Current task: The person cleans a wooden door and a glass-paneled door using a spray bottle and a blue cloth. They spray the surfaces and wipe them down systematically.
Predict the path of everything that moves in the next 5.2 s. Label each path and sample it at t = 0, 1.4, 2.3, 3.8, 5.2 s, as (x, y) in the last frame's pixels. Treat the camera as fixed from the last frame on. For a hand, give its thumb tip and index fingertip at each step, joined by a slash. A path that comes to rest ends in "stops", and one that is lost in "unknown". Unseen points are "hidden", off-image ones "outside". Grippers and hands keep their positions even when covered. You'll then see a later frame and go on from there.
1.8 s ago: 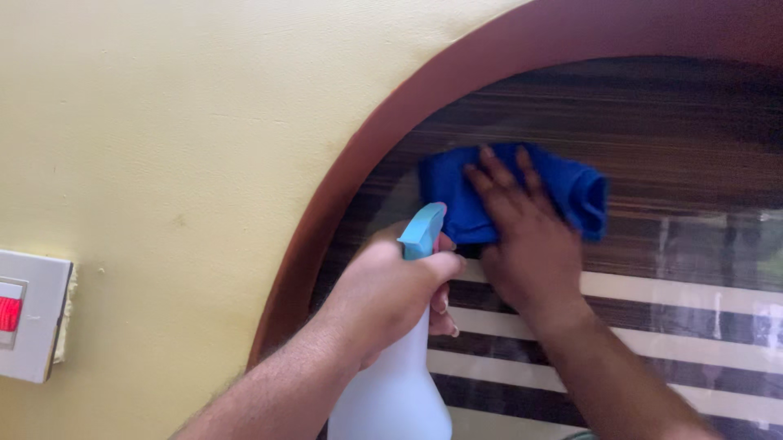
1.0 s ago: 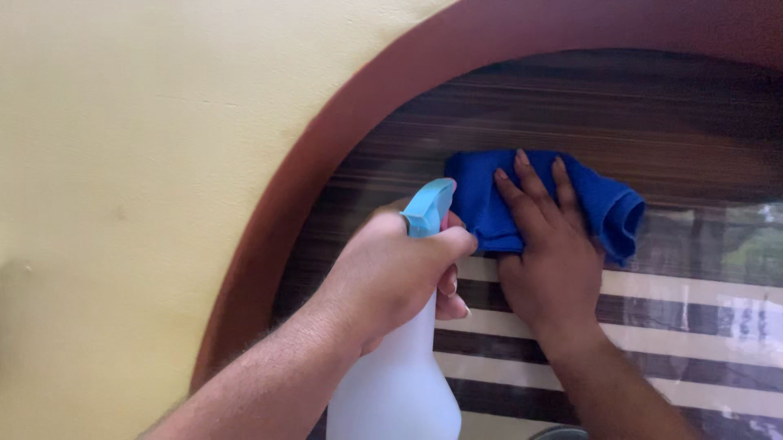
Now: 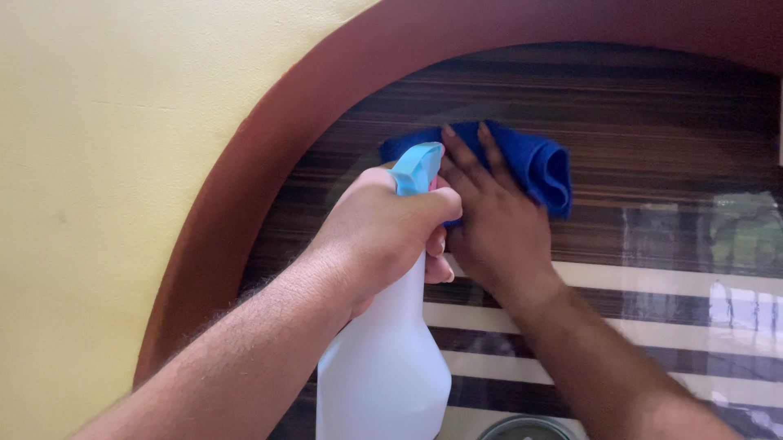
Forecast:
white spray bottle with blue nozzle: (389, 320) (418, 294) (419, 293) (414, 289) (498, 290)
blue cloth: (483, 169) (556, 167) (537, 119) (522, 189) (704, 133)
left hand: (463, 198)/(453, 220) (496, 172)/(485, 204) (492, 165)/(478, 193) (492, 152)/(477, 194) (592, 164)/(574, 188)
right hand: (438, 215)/(431, 154) (521, 210)/(498, 143) (484, 152)/(489, 91) (440, 221)/(451, 169) (662, 168)/(663, 94)

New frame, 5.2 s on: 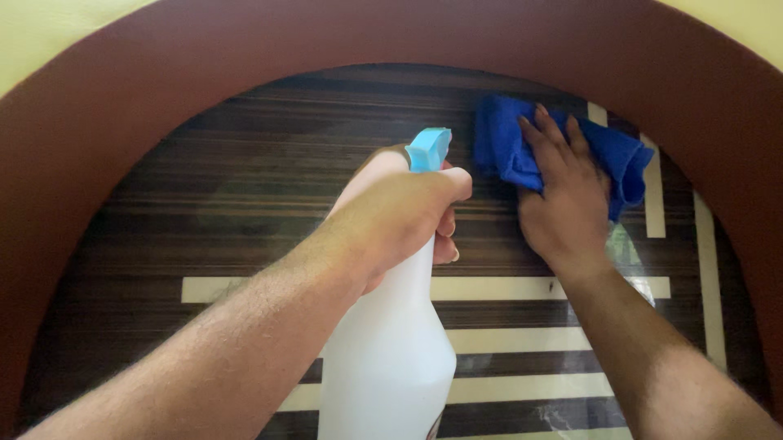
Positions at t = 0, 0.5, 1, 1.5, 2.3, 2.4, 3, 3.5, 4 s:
white spray bottle with blue nozzle: (394, 313) (559, 286) (613, 298) (616, 302) (641, 324) (648, 328) (671, 354) (666, 372) (685, 377)
blue cloth: (560, 154) (629, 190) (651, 217) (653, 175) (692, 241) (692, 252) (681, 292) (671, 244) (705, 279)
left hand: (470, 177)/(458, 202) (619, 171)/(608, 204) (681, 186)/(669, 212) (682, 191)/(668, 211) (700, 209)/(686, 229) (709, 210)/(696, 239) (724, 249)/(723, 266) (715, 266)/(710, 286) (735, 268)/(731, 296)
right hand: (534, 185)/(527, 120) (594, 224)/(584, 159) (567, 236)/(586, 187) (616, 210)/(615, 146) (667, 278)/(656, 207) (658, 284)/(652, 221) (622, 322)/(616, 269) (637, 269)/(634, 212) (676, 312)/(673, 247)

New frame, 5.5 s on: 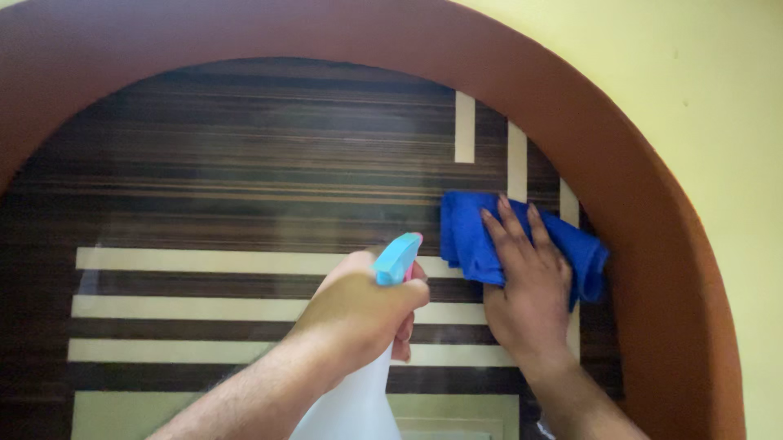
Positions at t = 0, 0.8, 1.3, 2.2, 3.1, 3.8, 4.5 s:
white spray bottle with blue nozzle: (363, 391) (283, 402) (246, 414) (212, 416) (159, 423) (117, 438) (149, 437)
blue cloth: (521, 243) (478, 258) (409, 273) (449, 271) (360, 264) (319, 292) (440, 274)
left hand: (426, 288)/(418, 300) (344, 304)/(350, 301) (305, 321)/(319, 307) (272, 317)/(284, 309) (214, 331)/(241, 313) (188, 336)/(211, 326) (214, 336)/(237, 329)
right hand: (494, 270)/(488, 212) (450, 276)/(449, 226) (394, 306)/(373, 247) (425, 284)/(425, 235) (342, 299)/(329, 232) (298, 315)/(286, 265) (414, 277)/(415, 236)

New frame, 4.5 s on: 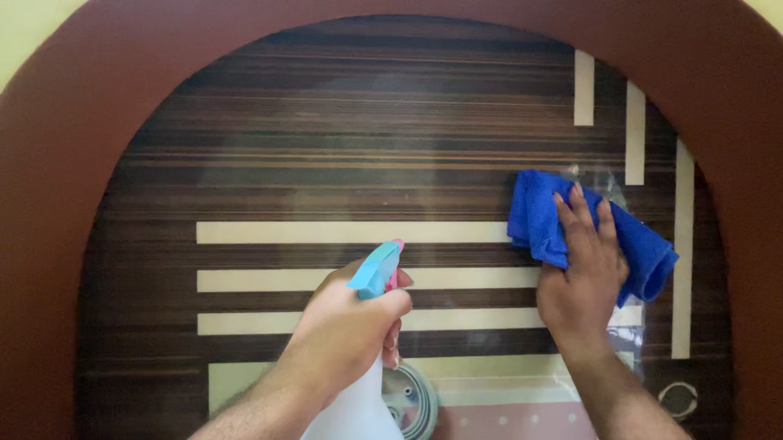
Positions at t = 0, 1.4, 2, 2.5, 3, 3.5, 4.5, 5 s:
white spray bottle with blue nozzle: (362, 396) (302, 402) (235, 411) (228, 426) (213, 436) (187, 435) outside outside
blue cloth: (590, 235) (470, 226) (398, 253) (453, 265) (471, 259) (421, 255) (317, 291) (385, 285)
left hand: (405, 300)/(411, 293) (352, 302)/(357, 296) (293, 304)/(306, 293) (283, 321)/(304, 311) (272, 326)/(286, 326) (244, 329)/(265, 317) (223, 340)/(246, 326) (228, 364)/(253, 346)
right hand: (555, 239)/(558, 198) (447, 264)/(433, 193) (377, 286)/(357, 227) (425, 282)/(419, 234) (439, 265)/(445, 221) (396, 281)/(390, 219) (303, 326)/(268, 269) (355, 301)/(352, 256)

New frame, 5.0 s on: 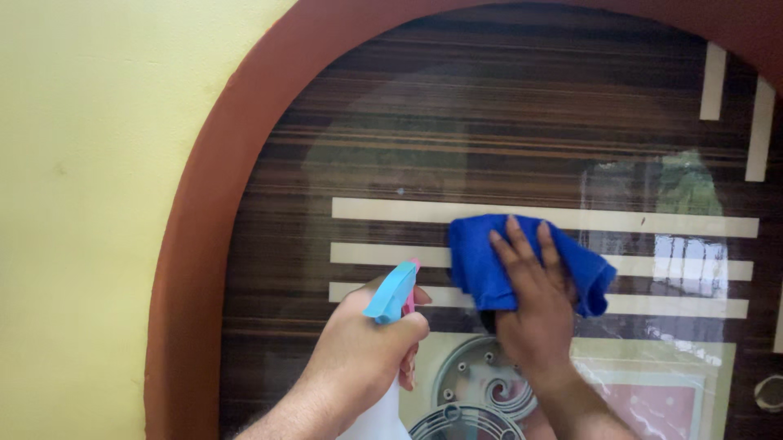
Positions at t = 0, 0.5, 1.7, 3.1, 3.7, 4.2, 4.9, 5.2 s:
white spray bottle with blue nozzle: (380, 413) (397, 410) (388, 397) (381, 426) outside outside outside outside
blue cloth: (529, 263) (557, 261) (482, 315) (499, 317) (467, 354) (524, 359) (535, 355) (492, 357)
left hand: (422, 323)/(428, 310) (430, 349)/(430, 346) (425, 371)/(427, 357) (414, 397)/(416, 366) (405, 386)/(402, 369) (420, 387)/(408, 370) (418, 420)/(410, 396) (413, 432)/(407, 406)
right hand: (494, 276)/(495, 234) (526, 270)/(528, 230) (458, 345)/(442, 295) (469, 338)/(471, 286) (451, 387)/(427, 332) (490, 369)/(493, 330) (503, 359)/(513, 322) (458, 370)/(464, 327)

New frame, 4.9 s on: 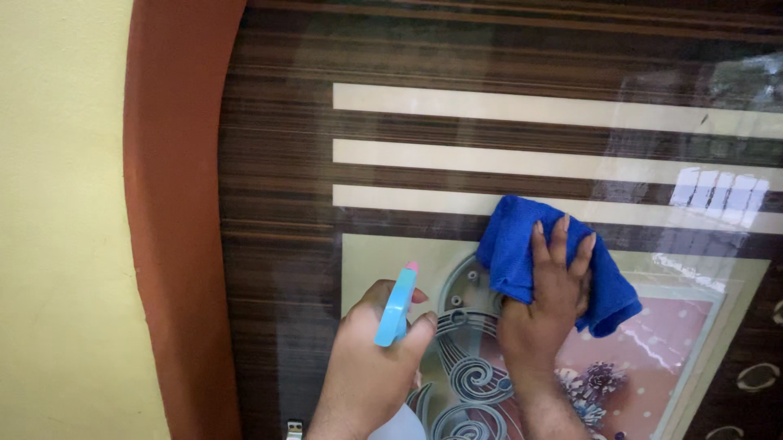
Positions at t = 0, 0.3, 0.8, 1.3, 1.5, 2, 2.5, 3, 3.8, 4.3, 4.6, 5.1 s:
white spray bottle with blue nozzle: (399, 416) (385, 353) (383, 362) (417, 367) (439, 365) (496, 363) (523, 363) (542, 369) (537, 364) (537, 370) (533, 372) (527, 379)
blue cloth: (557, 262) (510, 263) (467, 294) (536, 301) (582, 294) (659, 289) (647, 285) (580, 295) (649, 303) (685, 295) (669, 298) (592, 305)
left hand: (429, 319)/(421, 297) (423, 330)/(418, 307) (429, 337)/(420, 322) (464, 344)/(454, 325) (485, 345)/(474, 325) (541, 349)/(523, 331) (572, 347)/(549, 332) (583, 354)/(559, 326) (575, 355)/(556, 320) (571, 369)/(558, 330) (571, 374)/(557, 322) (567, 382)/(554, 350)
right hand: (520, 265)/(536, 227) (472, 275)/(482, 231) (435, 323)/(428, 276) (493, 329)/(501, 282) (533, 306)/(549, 269) (615, 295)/(631, 260) (604, 296)/(620, 257) (541, 317)/(543, 276) (592, 319)/(617, 277) (642, 302)/(663, 266) (628, 301)/(647, 265) (539, 329)/(559, 284)

